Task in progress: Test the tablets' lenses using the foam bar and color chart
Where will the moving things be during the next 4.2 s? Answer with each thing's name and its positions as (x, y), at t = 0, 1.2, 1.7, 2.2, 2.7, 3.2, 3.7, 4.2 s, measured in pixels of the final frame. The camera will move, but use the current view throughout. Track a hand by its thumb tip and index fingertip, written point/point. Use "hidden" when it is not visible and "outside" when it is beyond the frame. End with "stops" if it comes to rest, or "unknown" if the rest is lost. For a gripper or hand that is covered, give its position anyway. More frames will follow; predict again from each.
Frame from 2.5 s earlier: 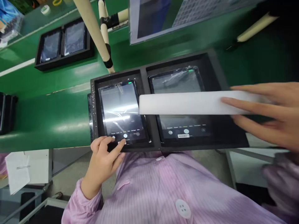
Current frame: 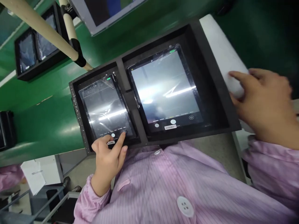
white foam bar: (231, 68) (288, 82) stops
black tablet: (105, 111) (105, 116) (128, 34) (146, 38) (151, 41) hidden (100, 122) (104, 122)
black tablet: (164, 92) (164, 92) (164, 92) (164, 92) (164, 92) (164, 92) (164, 92) (175, 96)
left hand: (123, 143)/(123, 133) (80, 140)/(83, 124) (85, 149)/(72, 122) (163, 117)/(87, 105) (119, 141)/(87, 101) (94, 144)/(84, 115) (73, 136)/(73, 123) (86, 139)/(79, 120)
right hand: (223, 91)/(232, 72) (150, 114)/(138, 95) unknown

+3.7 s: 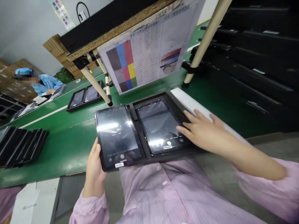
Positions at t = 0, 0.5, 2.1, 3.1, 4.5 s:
black tablet: (118, 138) (122, 134) (127, 139) stops
black tablet: (162, 126) (164, 125) (144, 100) (168, 124) (167, 126)
left hand: (102, 141)/(101, 135) (111, 142)/(108, 131) (156, 136)/(119, 121) (143, 127)/(138, 119) (123, 138)/(124, 129)
right hand: (175, 127)/(181, 129) (173, 120)/(173, 114) (187, 102)/(165, 111) (202, 85)/(178, 88) (164, 127)/(157, 126)

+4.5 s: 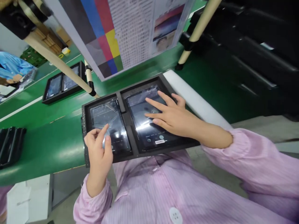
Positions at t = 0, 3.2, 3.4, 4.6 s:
white foam bar: (199, 103) (199, 103) (199, 103) (193, 90)
black foam tray: (63, 82) (69, 172) (131, 129) (144, 112)
right hand: (153, 119)/(146, 116) (127, 170)/(134, 116) (172, 113)/(171, 85) (206, 91)/(210, 75)

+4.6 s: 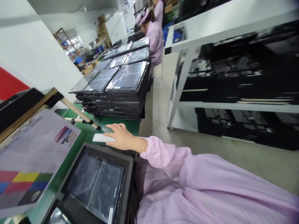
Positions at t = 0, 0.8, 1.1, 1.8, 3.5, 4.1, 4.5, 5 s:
white foam bar: (112, 139) (101, 144) (95, 168) (97, 174) (112, 143) (119, 143) stops
black foam tray: (86, 196) outside outside stops
black tablet: (58, 217) (58, 217) (58, 217) (58, 217) (58, 217) (58, 217) outside outside
right hand: (106, 147)/(104, 136) (123, 143)/(110, 137) (102, 164)/(96, 166) (100, 167)/(99, 165) (116, 149)/(112, 140) (111, 175)/(102, 151) (107, 170)/(101, 152) (83, 215)/(72, 198)

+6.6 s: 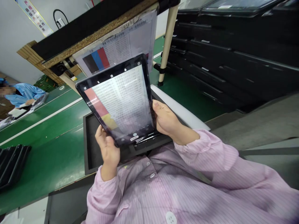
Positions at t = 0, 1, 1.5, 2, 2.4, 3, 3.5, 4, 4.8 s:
black tablet: (119, 103) (102, 136) (100, 140) stops
black tablet: (146, 139) (146, 139) (150, 117) (147, 105) (118, 101) (118, 102) (132, 114) (144, 116) (141, 118)
left hand: (111, 135)/(99, 123) (84, 142)/(84, 135) unknown
right hand: (151, 100)/(137, 99) (156, 117)/(162, 118) (142, 112)/(148, 96) (157, 124)/(150, 90) (152, 100)/(137, 104) (151, 99)/(137, 102) (165, 98)/(145, 82) (176, 73)/(156, 74) (146, 110)/(138, 108)

